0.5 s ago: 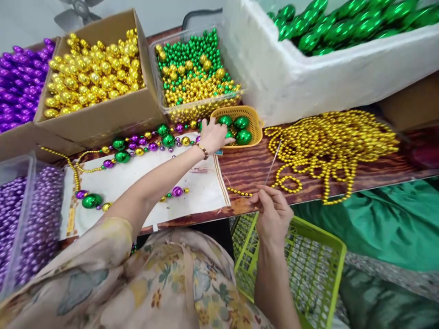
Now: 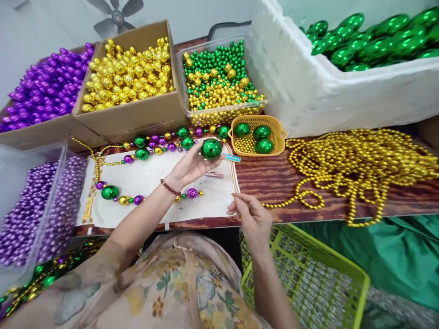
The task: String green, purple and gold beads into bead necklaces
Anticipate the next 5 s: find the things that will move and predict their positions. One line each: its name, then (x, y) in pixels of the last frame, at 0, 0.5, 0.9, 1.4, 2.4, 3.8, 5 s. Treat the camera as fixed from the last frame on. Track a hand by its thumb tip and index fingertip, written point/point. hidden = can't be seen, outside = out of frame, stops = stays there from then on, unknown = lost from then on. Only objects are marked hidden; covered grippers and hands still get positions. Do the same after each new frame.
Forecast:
long beading needle: (232, 179) (214, 177) (218, 183) (221, 187) (220, 196) (213, 168) (214, 166)
large green bead: (211, 149) (200, 150) (204, 153) (217, 172) (217, 186) (221, 186) (222, 185)
small light purple bead: (190, 159) (190, 159) (190, 159) (190, 159) (196, 156) (217, 177) (218, 174)
left hand: (206, 141)/(215, 142) (191, 141)/(202, 145) (198, 147)/(204, 141) (218, 173)/(220, 158) (195, 152)/(199, 151) (209, 131)/(211, 134) (184, 124)/(189, 122)
right hand: (236, 198)/(232, 197) (224, 202)/(219, 200) (225, 199)/(219, 197) (221, 191)/(217, 187) (224, 198)/(221, 202) (224, 191)/(223, 198) (227, 192)/(225, 199)

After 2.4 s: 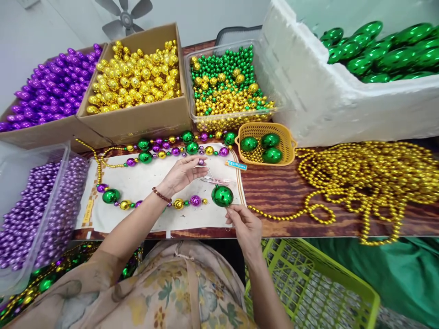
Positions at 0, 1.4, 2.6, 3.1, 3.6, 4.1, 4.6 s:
long beading needle: (226, 207) (218, 176) (219, 173) (220, 175) (215, 174) stops
small light purple bead: (201, 163) (222, 185) (223, 182) (222, 180) (217, 180) stops
medium gold bead: hidden hidden (196, 135) (204, 158) (206, 154) (208, 154) (212, 157)
left hand: (201, 159)/(205, 159) (217, 139)/(219, 141) (191, 131)/(196, 128) (205, 154)/(207, 150) (204, 148)/(208, 150) (205, 146)/(206, 151) (212, 152)/(211, 151)

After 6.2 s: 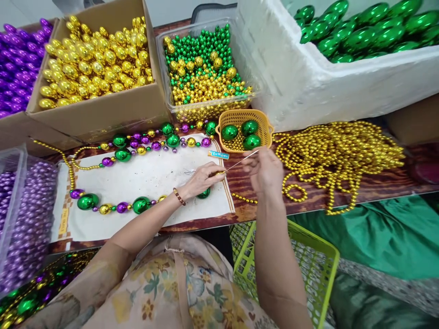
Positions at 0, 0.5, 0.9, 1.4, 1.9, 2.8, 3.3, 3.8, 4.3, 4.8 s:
long beading needle: (259, 151) (303, 131) (310, 123) (327, 103) hidden (217, 155) (210, 142) (202, 150) (196, 151) (189, 156)
medium gold bead: (219, 173) (217, 167) (212, 170) (188, 174) (187, 180) stops
small green bead: hidden hidden hidden hidden hidden hidden (202, 100) (185, 126) (179, 125) (187, 152)
left hand: (225, 175)/(229, 174) (224, 170)/(228, 166) (216, 174)/(217, 169) (194, 174)/(189, 174) (181, 175)/(186, 177) (190, 94)/(195, 97) (200, 95)/(208, 95) (185, 123)/(189, 119) (180, 124)/(184, 120) (148, 138)/(155, 127)
right hand: (254, 149)/(251, 153) (276, 145)/(276, 144) unknown

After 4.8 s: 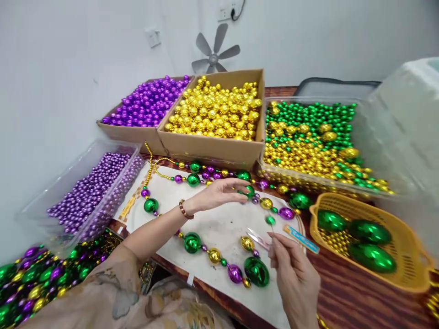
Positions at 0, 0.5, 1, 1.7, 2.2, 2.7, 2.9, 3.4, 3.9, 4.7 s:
long beading needle: (272, 228) (285, 200) (264, 204) (248, 212) (240, 209) (238, 211) (241, 210) (253, 213) (302, 229) (303, 228)
small green bead: (270, 220) (282, 221) (265, 221) (252, 231) (247, 232) (244, 231) (244, 230) (254, 223) (294, 255) (300, 255)
medium purple bead: hidden (206, 172) (220, 173) (231, 186) (232, 178) (233, 181) (237, 184) (259, 208) (296, 244) (300, 242)
left hand: (245, 193)/(250, 182) (191, 148)/(193, 147) (223, 179)/(224, 172) (230, 178)/(234, 178) (229, 170)/(231, 173) (231, 174)/(234, 173) (235, 178)/(237, 175) (257, 208)/(262, 200) (310, 194)/(316, 198) (313, 153)/(319, 153)
right hand: (276, 241)/(270, 238) (277, 228)/(276, 228) (262, 230)/(261, 230) (255, 243)/(249, 238) (250, 246)/(243, 240) (247, 245)/(241, 240) (247, 241)/(241, 238) (256, 236)/(252, 232) (297, 261)/(290, 265) (303, 261)/(292, 265)

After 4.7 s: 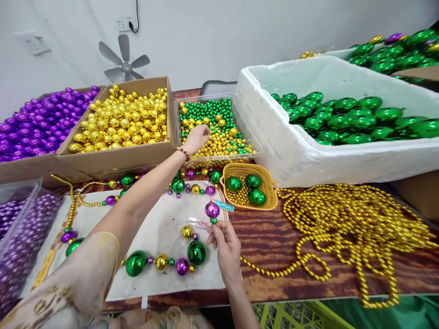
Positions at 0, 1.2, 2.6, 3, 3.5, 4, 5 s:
long beading needle: (211, 198) (189, 196) (192, 197) (226, 179) (227, 175) (283, 136) (203, 190)
small green bead: (213, 220) (203, 221) (187, 205) (180, 212) (172, 221) (178, 223) (189, 226)
medium purple bead: (212, 210) (198, 209) (191, 195) (185, 203) (179, 212) (181, 220) (184, 217)
small gold bead: hidden (180, 174) hidden hidden hidden hidden (175, 215)
left hand: (207, 139)/(211, 138) (178, 172)/(181, 170) (192, 179)/(194, 184) (202, 197)/(200, 206) (186, 204)/(187, 208) (180, 215)/(182, 217) (163, 221)/(162, 230)
right hand: (214, 224)/(212, 230) (199, 228)/(201, 232) (194, 204)/(194, 206) (217, 175)/(217, 179) (219, 179)/(223, 179) (263, 164)/(263, 167) (188, 198)/(191, 199)

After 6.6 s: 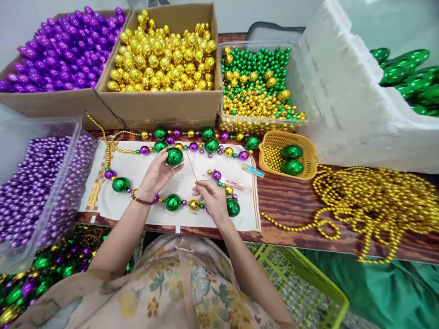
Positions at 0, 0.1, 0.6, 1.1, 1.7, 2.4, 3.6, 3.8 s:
long beading needle: (191, 166) (190, 167) (194, 175) (193, 173) (197, 174) (220, 156) (194, 161) (193, 160)
large green bead: (174, 157) (172, 155) (172, 146) (171, 145) (181, 155) (218, 173) (204, 176) (203, 176)
left hand: (169, 153)/(172, 149) (169, 152)/(173, 147) (166, 140)/(176, 141) (171, 144)/(173, 136) (183, 156)/(185, 146) (196, 160)/(197, 154) (182, 143)/(181, 142) (182, 143)/(181, 141)
right hand: (196, 185)/(194, 184) (199, 189)/(196, 188) (204, 191)/(200, 191) (201, 188)/(198, 189) (200, 181)/(196, 183) (216, 183)/(218, 187) (212, 186)/(212, 192) (212, 186)/(213, 193)

